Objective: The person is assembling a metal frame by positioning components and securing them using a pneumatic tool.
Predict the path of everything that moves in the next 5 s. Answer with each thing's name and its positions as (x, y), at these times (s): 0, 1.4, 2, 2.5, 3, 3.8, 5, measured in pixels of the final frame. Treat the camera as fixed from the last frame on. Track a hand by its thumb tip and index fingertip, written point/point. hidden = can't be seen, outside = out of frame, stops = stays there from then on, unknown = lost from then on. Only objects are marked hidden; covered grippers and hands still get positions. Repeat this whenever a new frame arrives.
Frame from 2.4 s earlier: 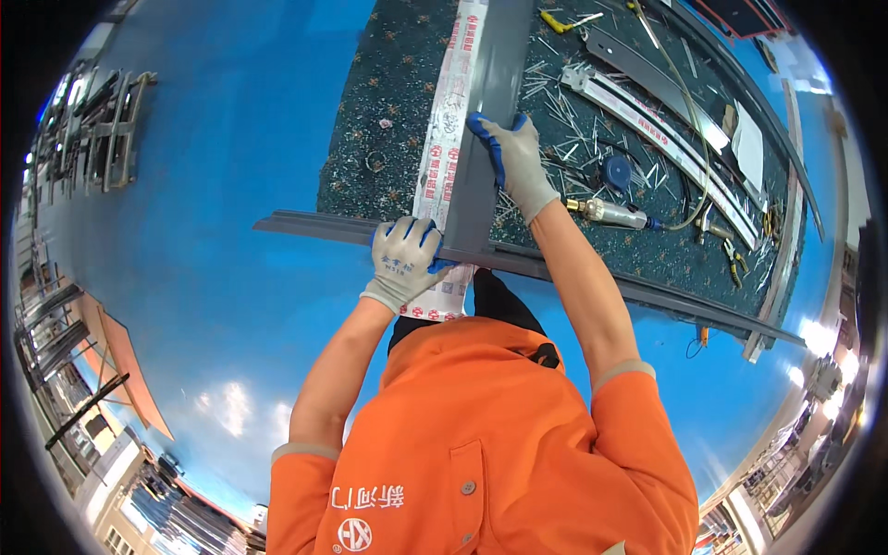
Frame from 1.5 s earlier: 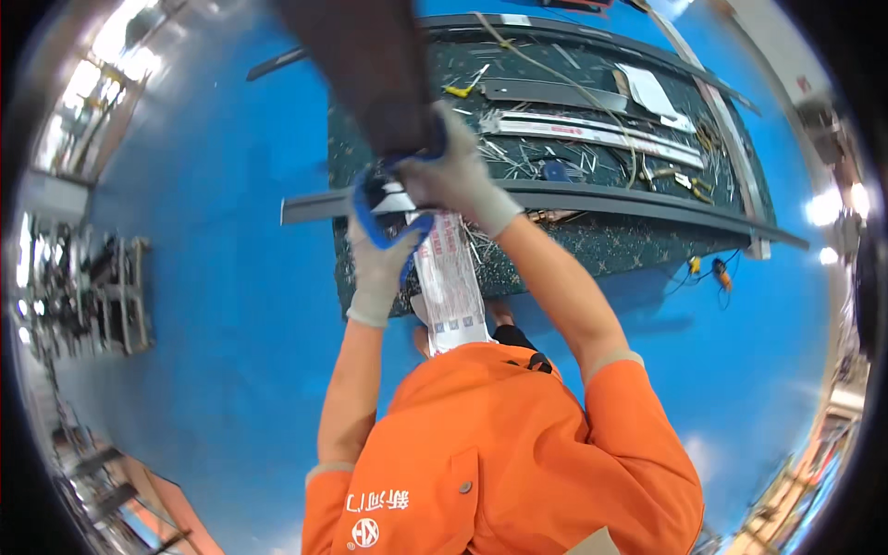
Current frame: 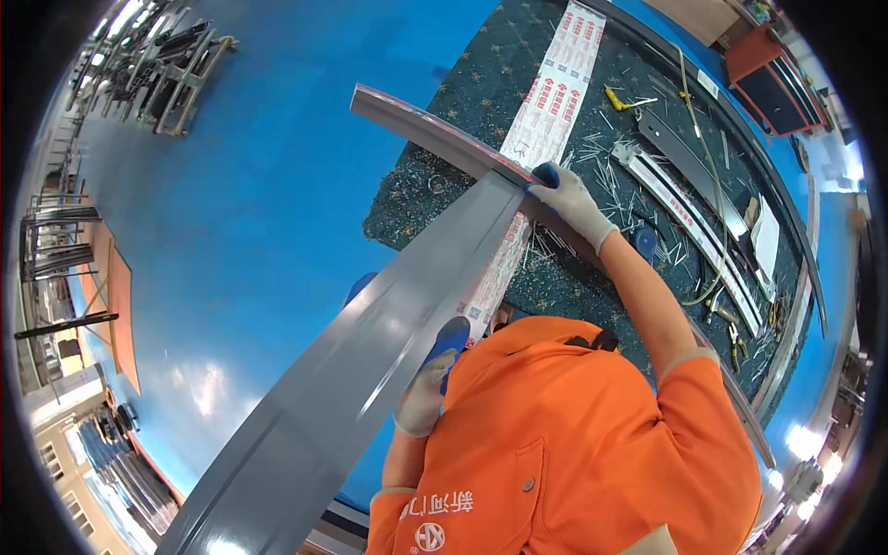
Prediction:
wide gray metal crossbar: (372, 354) (327, 212) (345, 172) (340, 162) (341, 172) (337, 106) (519, 105)
long narrow gray metal rail: (590, 239) (623, 262) (613, 261) (612, 261) (608, 261) (629, 276) (643, 345)
left hand: (439, 355)/(410, 310) (527, 179)/(491, 115) (524, 182)/(503, 87) (532, 174)/(495, 77) (492, 173)/(484, 91) (522, 125)/(490, 60) (503, 172)/(478, 147)
right hand: (531, 187)/(537, 182) (523, 239)/(541, 202) (519, 240)/(541, 213) (521, 241)/(540, 214) (522, 241)/(541, 212) (537, 235)/(548, 196) (542, 298)/(551, 266)

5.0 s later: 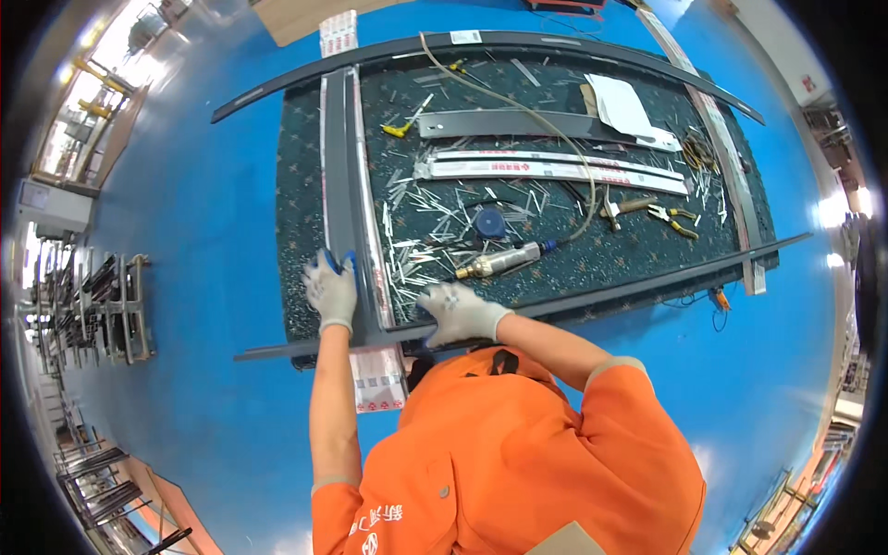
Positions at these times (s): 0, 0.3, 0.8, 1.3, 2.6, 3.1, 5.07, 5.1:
wide gray metal crossbar: (343, 194) (335, 190) (328, 181) (340, 187) (342, 195) stops
long narrow gray metal rail: (548, 308) (575, 299) (575, 299) (575, 299) (554, 322) (515, 307) stops
claw hammer with wooden handle: (627, 208) (627, 208) (610, 207) (566, 180) (474, 114) (457, 165) (321, 317) (330, 310)
small wooden block: hidden hidden hidden hidden (461, 117) (419, 194) (371, 319) (374, 317)
left hand: (349, 264)/(322, 260) (357, 280)/(325, 257) (367, 281)/(346, 263) (390, 272)/(376, 258) (379, 357)/(367, 347) (398, 277)/(364, 243) (352, 321)/(353, 318) (351, 321)/(352, 318)
right hand: (434, 337)/(427, 307) (531, 245)/(534, 229) (607, 220)/(608, 205) (562, 190)/(564, 170) (472, 128)/(482, 120) (444, 163)/(442, 160) (362, 329)/(343, 297) (362, 329)/(343, 299)

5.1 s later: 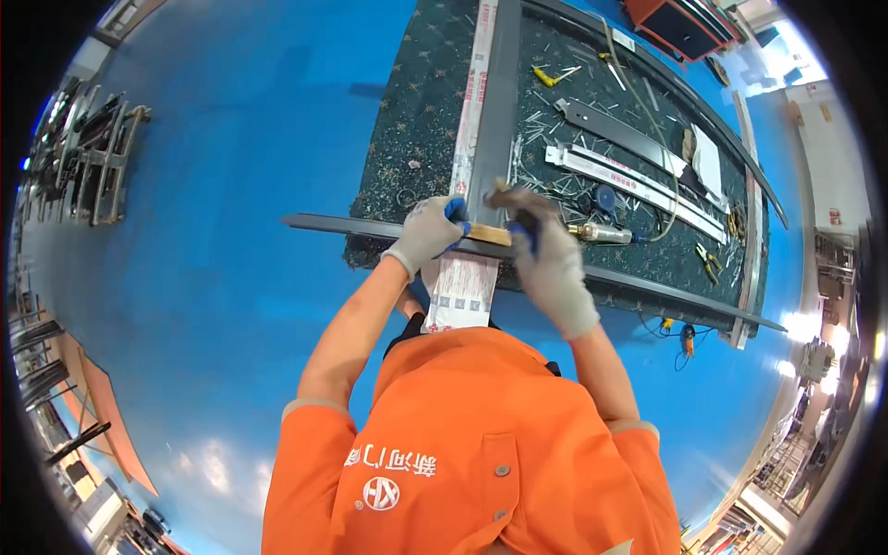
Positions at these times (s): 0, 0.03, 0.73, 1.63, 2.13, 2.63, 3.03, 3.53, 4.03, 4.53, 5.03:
claw hammer with wooden handle: (524, 208) (545, 206) (510, 244) (560, 219) (571, 217) (613, 154) stops
small wooden block: (486, 233) (491, 232) (475, 232) (486, 234) (499, 206) (557, 188) (550, 188) stops
silver pneumatic tool with air hose: (605, 233) (605, 233) (605, 233) (605, 233) (605, 233) (605, 233) (605, 233) (597, 239) (464, 331) (442, 327) (436, 313)
left hand: (455, 227)/(456, 224) (455, 227)/(456, 224) (459, 224)/(459, 220) (458, 230)/(458, 218) (465, 209)/(462, 205) (536, 188)/(522, 173) (479, 211)/(477, 191) (451, 182)/(438, 166) (500, 167)/(465, 123) (497, 171)/(466, 128) (499, 168)/(477, 122)
right hand: (514, 239)/(520, 198) (514, 239)/(518, 200) (522, 245)/(520, 222) (523, 237)/(516, 208) (555, 229)/(560, 209) (604, 157)/(602, 142) (600, 229)/(602, 208) (618, 267)/(620, 243) (448, 365)/(469, 350) (425, 359)/(448, 347) (419, 344)/(443, 336)

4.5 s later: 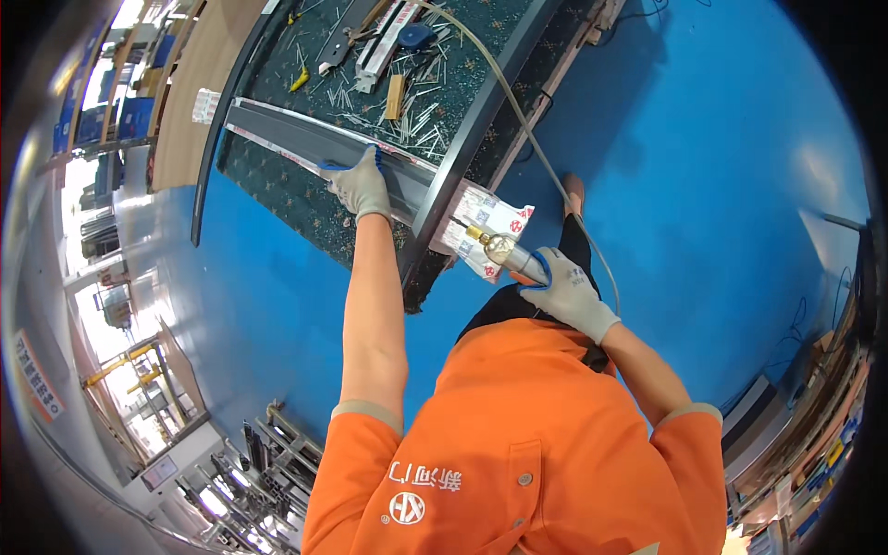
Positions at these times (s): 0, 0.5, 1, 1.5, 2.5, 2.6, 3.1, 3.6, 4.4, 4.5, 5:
silver pneumatic tool with air hose: (511, 255) (495, 254) (502, 239) (492, 250) (496, 248) (496, 248) (496, 247) (497, 245) (510, 240) (512, 244) (575, 283)
left hand: (369, 148)/(326, 170) (365, 146)/(322, 160) (368, 146)/(326, 154) (366, 145)/(331, 155) (365, 144)/(326, 154) (366, 145)/(325, 154) (366, 146)/(330, 155) (366, 143)/(331, 156) (443, 234)/(425, 220) (441, 233)/(421, 219) (436, 218)/(403, 211)
right hand: (530, 292)/(537, 258) (510, 290)/(523, 257) (513, 278)/(525, 247) (508, 276)/(526, 246) (500, 284)/(524, 252) (500, 284)/(525, 252) (501, 282)/(527, 252) (506, 282)/(528, 251) (543, 260)/(548, 246) (542, 258)/(545, 244) (613, 282)/(603, 269)

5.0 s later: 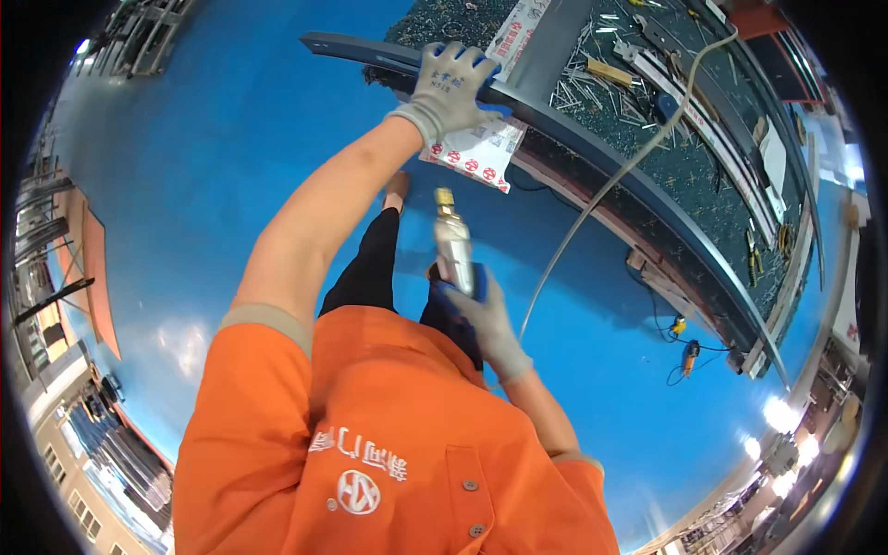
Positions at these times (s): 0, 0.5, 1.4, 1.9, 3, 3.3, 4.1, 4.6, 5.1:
wide gray metal crossbar: (558, 35) (558, 35) (558, 35) (558, 35) outside (271, 111) outside outside (255, 52)
long narrow gray metal rail: (617, 169) (617, 169) (617, 169) (663, 176) (769, 76) (719, 47) (632, 130) (628, 131) (643, 122)
silver pneumatic tool with air hose: (452, 247) (694, 201) (671, 170) (691, 167) stops
left hand: (481, 95)/(491, 63) (462, 103)/(453, 70) (536, 192)/(521, 182) (408, 68)/(371, 48) outside (386, 1)/outside outside outside/(509, 3) (476, 36)/(472, 10)
right hand: (449, 286)/(456, 273) (712, 251)/(723, 216) (667, 182)/(669, 155) (631, 87)/(625, 88) (458, 10)/outside (505, 92)/(512, 38) (515, 109)/(538, 74) (514, 107)/(536, 72) (520, 96)/(543, 67)

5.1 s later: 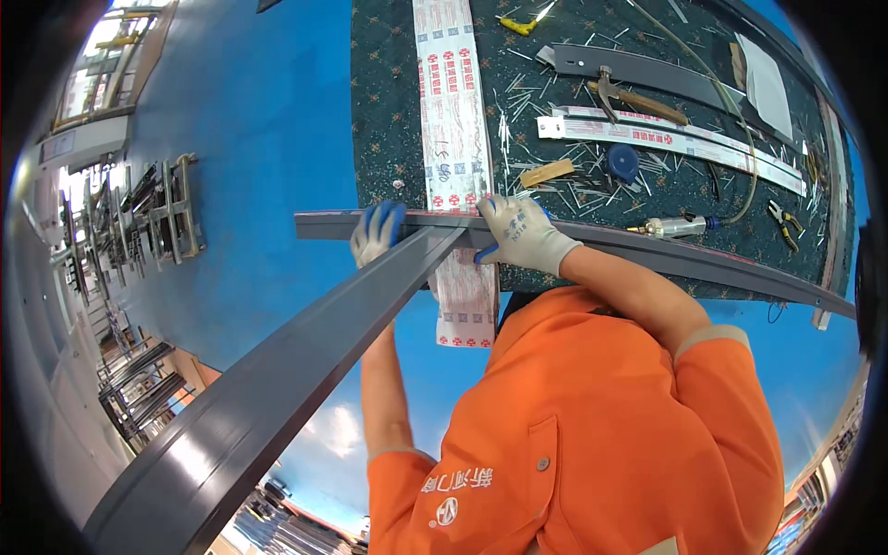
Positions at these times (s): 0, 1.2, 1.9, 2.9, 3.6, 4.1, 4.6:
wide gray metal crossbar: (298, 368) (370, 299) (359, 315) (452, 104) (453, 118) stops
long narrow gray metal rail: (590, 243) (557, 258) (556, 259) (616, 289) (611, 274) stops
claw hammer with wooden handle: (631, 100) (631, 100) (631, 100) (631, 100) (631, 100) (620, 93) (503, 275)
small wooden block: (547, 172) (547, 172) (547, 172) hidden (547, 164) (455, 262) (472, 271)
left hand: (417, 235)/(398, 210) (420, 241)/(414, 218) (418, 243)/(411, 219) (440, 288)/(423, 257) (521, 186)/(514, 158) (421, 263)/(426, 247) (450, 268)/(450, 261)
right hand: (484, 251)/(488, 206) (378, 348)/(332, 318) (376, 339)/(334, 316) (472, 148)/(490, 138) (657, 164)/(654, 127) (626, 124)/(624, 110) (523, 302)/(522, 283)

